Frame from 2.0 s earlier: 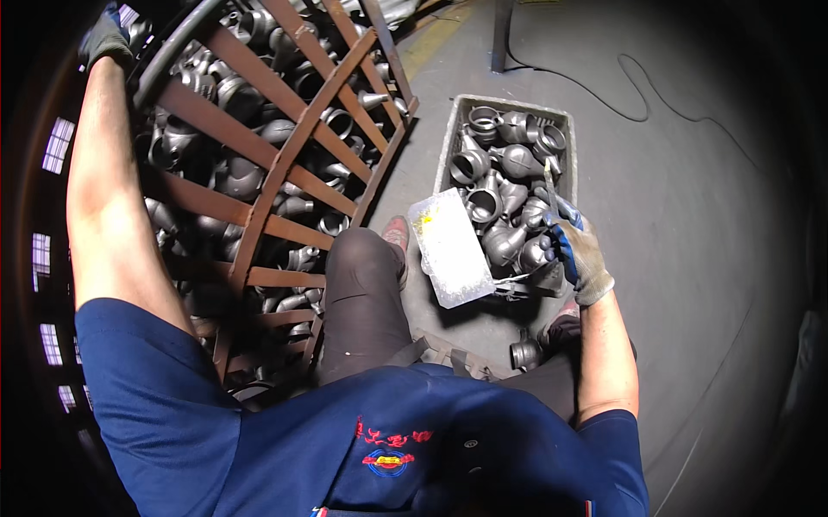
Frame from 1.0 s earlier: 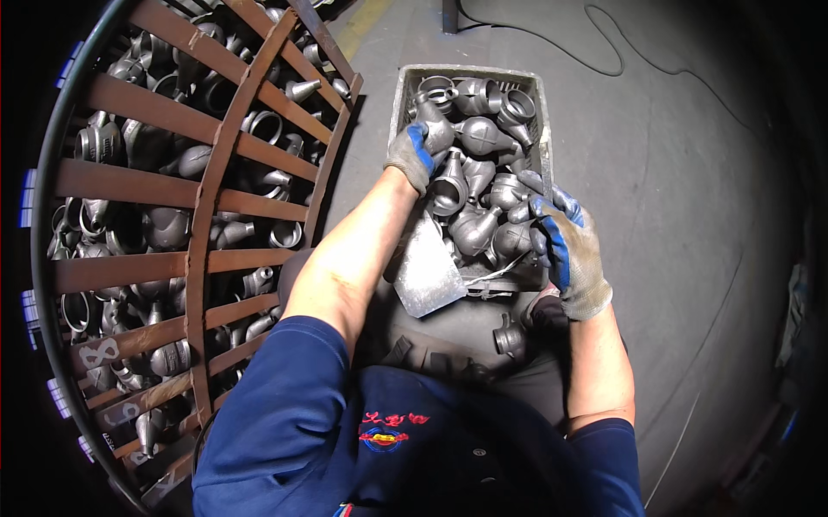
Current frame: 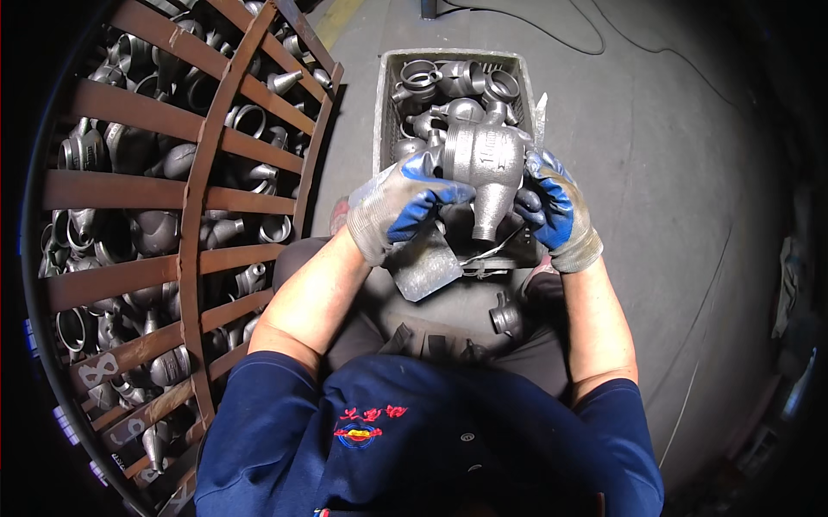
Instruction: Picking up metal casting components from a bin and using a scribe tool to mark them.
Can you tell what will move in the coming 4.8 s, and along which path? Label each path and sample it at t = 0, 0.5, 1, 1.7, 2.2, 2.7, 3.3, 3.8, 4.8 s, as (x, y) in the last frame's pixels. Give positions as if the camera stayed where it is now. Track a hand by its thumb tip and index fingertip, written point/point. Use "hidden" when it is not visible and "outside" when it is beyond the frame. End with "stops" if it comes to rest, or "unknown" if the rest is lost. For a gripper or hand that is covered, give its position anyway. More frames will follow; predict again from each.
flat pointed metal scribe tool: (540, 132) (537, 134) (534, 148) (539, 152) (548, 149) (598, 119) (560, 120) (540, 140) (498, 169)
silver metal valve casting: (488, 160) (478, 164) (454, 131) (466, 139) (468, 146) (513, 175) (470, 163) (446, 143) (428, 145)
left hand: (469, 194)/(483, 161) (443, 202)/(461, 174) (448, 182)/(447, 138) (419, 114)/(456, 104) (408, 135)/(436, 106) (465, 175)/(494, 154) (433, 131)/(479, 135) (448, 144)/(470, 116) (455, 155)/(476, 128)
right hand: (530, 158)/(513, 144) (513, 166)/(510, 131) (520, 169)/(498, 173) (521, 198)/(511, 170) (522, 192)/(516, 163) (577, 153)/(554, 130) (531, 148)/(519, 131) (516, 173)/(512, 145) (526, 214)/(513, 181)

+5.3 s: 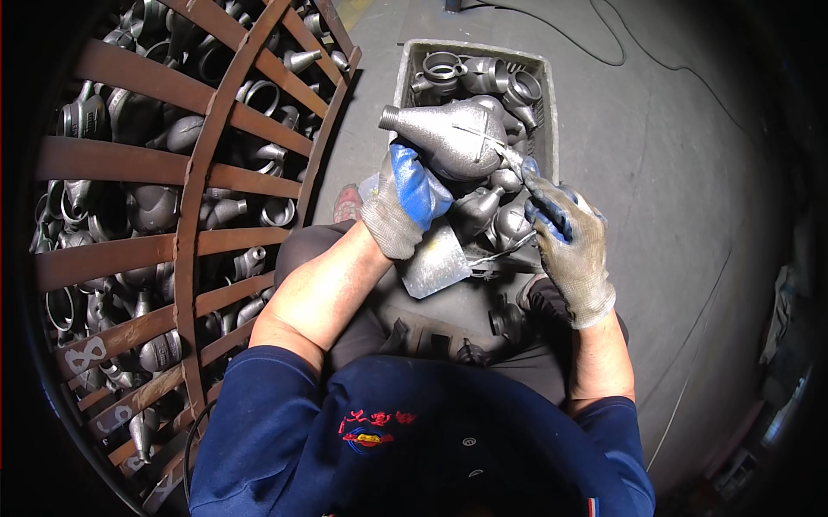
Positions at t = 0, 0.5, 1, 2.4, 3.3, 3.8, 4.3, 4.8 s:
flat pointed metal scribe tool: (523, 169) (510, 184) (501, 207) (525, 177) (522, 186) (529, 181) (530, 179) (483, 195)
left hand: (461, 121)/(492, 109) (420, 119)/(460, 113) (432, 103)/(492, 107) (445, 114)/(495, 114) (424, 112)/(473, 113) (487, 143)/(504, 130) (463, 119)/(485, 116) (457, 131)/(486, 119)
right hand: (538, 213)/(532, 181) (532, 231)/(522, 194) (526, 221)/(501, 204) (542, 215)/(538, 187) (545, 223)/(536, 189) (546, 217)/(539, 187) (532, 225)/(527, 186) (486, 218)/(503, 170)

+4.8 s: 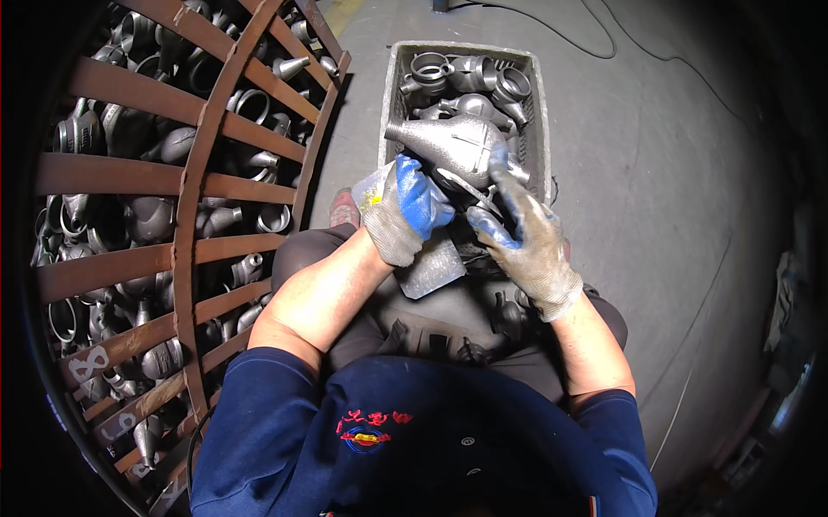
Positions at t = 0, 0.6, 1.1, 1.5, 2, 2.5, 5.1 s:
flat pointed metal scribe tool: (474, 193) (550, 150) (532, 158) (534, 151) (523, 158) (533, 159) (538, 155)
left hand: (446, 131)/(475, 118) (436, 112)/(480, 108) (431, 128)/(454, 119) (421, 120)/(466, 116) (431, 114)/(479, 111) (436, 119)/(485, 116) outside
right hand: (478, 216)/(493, 168) (517, 179)/(550, 136) (500, 185)/(521, 140) (511, 200)/(513, 155) (488, 190)/(515, 140) (523, 183)/(516, 155) (546, 191)/(542, 158)

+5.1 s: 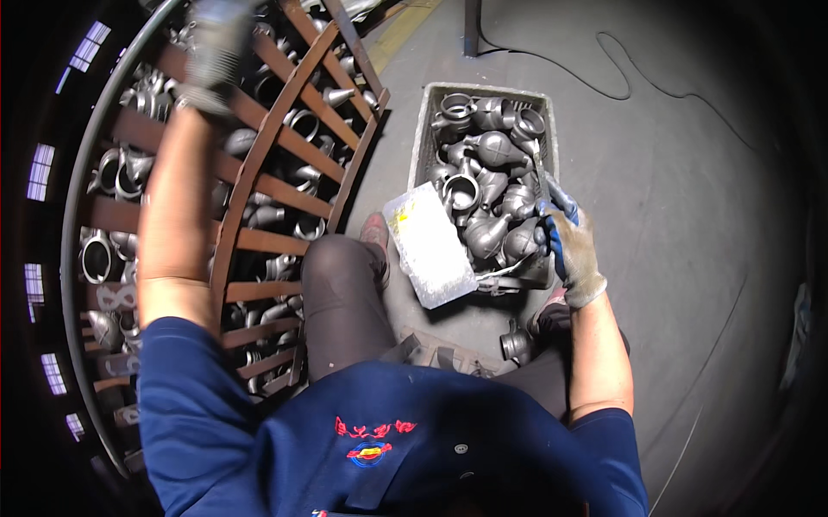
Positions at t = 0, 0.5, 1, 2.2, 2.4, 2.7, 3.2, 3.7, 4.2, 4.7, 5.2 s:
flat pointed metal scribe tool: (541, 178) (556, 177) (563, 160) (524, 191) (545, 198) (567, 196) (570, 159) (511, 181) (507, 186) stops
silver metal valve casting: (493, 114) (492, 114) (512, 134) (492, 161) (498, 160) (524, 191) (509, 181) (485, 144) (482, 145) stops
left hand: (274, 13)/(276, 9) (479, 118)/(473, 108) (488, 139)/(492, 117) (462, 134)/(506, 136) (465, 135)/(510, 143) (496, 180)/(501, 158) (493, 207)/(510, 189) (463, 208)/(495, 185) (460, 210)/(489, 184) (464, 215)/(497, 188) (461, 209)/(495, 183)
right hand: (547, 208)/(546, 182) (557, 205)/(550, 190) (541, 186)/(535, 168) (501, 207)/(526, 175) (517, 201)/(534, 173) (550, 207)/(554, 183) (561, 196)/(568, 159) (524, 219)/(526, 190) (522, 223)/(516, 201) (525, 225)/(523, 203) (528, 221)/(524, 201)

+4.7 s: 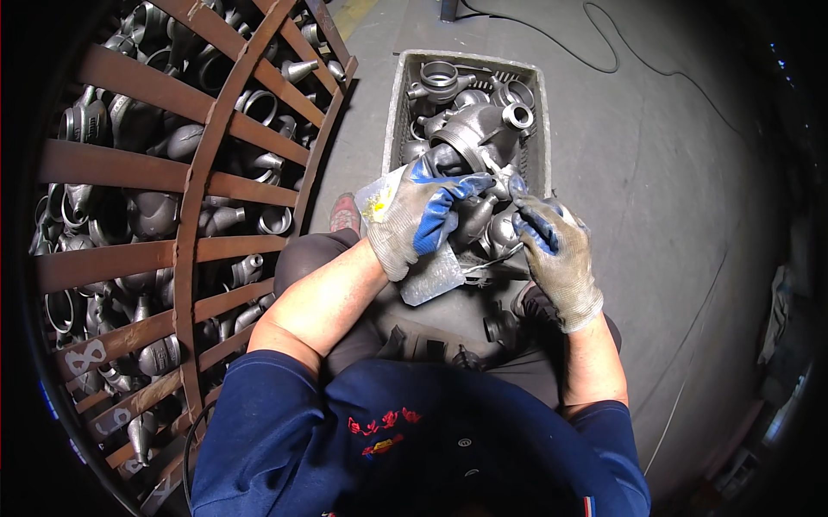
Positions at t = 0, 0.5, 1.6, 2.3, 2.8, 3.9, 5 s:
flat pointed metal scribe tool: (506, 181) (507, 186) (506, 182) (503, 183) (551, 175) (570, 187) (632, 174)
silver metal valve casting: (480, 137) (473, 134) (473, 137) (472, 141) (482, 171) (509, 193) (529, 185)
left hand: (454, 214)/(493, 184) (450, 206)/(491, 178) (461, 193)/(489, 177) (463, 203)/(487, 177) (468, 177)/(478, 155) (490, 208)/(494, 186) (468, 157)/(491, 157)
right hand: (524, 225)/(523, 200) (528, 222)/(522, 197) (518, 219)/(516, 190) (521, 223)/(516, 195) (544, 208)/(547, 181) (526, 207)/(545, 162) (584, 177)/(581, 162)

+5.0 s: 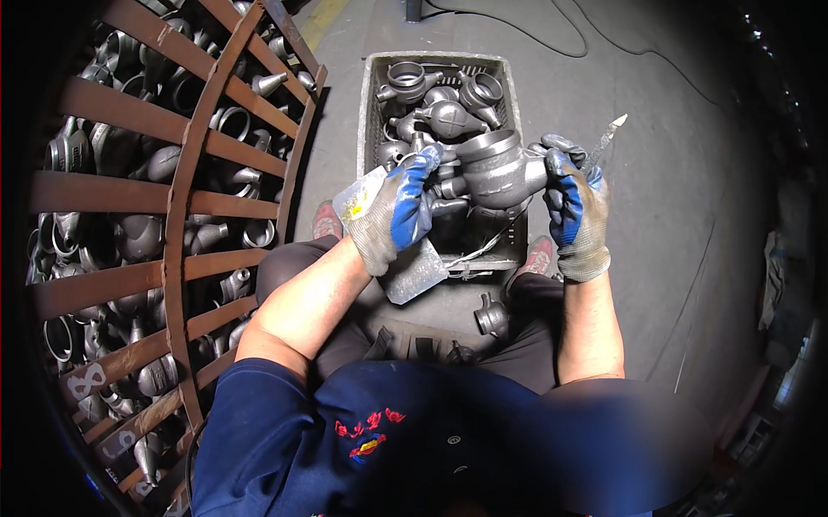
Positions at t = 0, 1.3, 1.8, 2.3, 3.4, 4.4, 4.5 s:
flat pointed metal scribe tool: (602, 150) (568, 146) (580, 161) (513, 179) (483, 174) stops
silver metal valve casting: (498, 172) (481, 170) (481, 153) (445, 136) (437, 161) stops
left hand: (435, 152)/(459, 149) (428, 143)/(445, 148) (399, 148)/(423, 137) (420, 132)/(442, 117) (410, 143)/(428, 128) (418, 144)/(433, 138) (418, 144)/(432, 137)
right hand: (553, 158)/(550, 144) (553, 156)/(533, 159) (559, 165)/(536, 154) (496, 189)/(494, 165) (510, 213)/(502, 190) stops

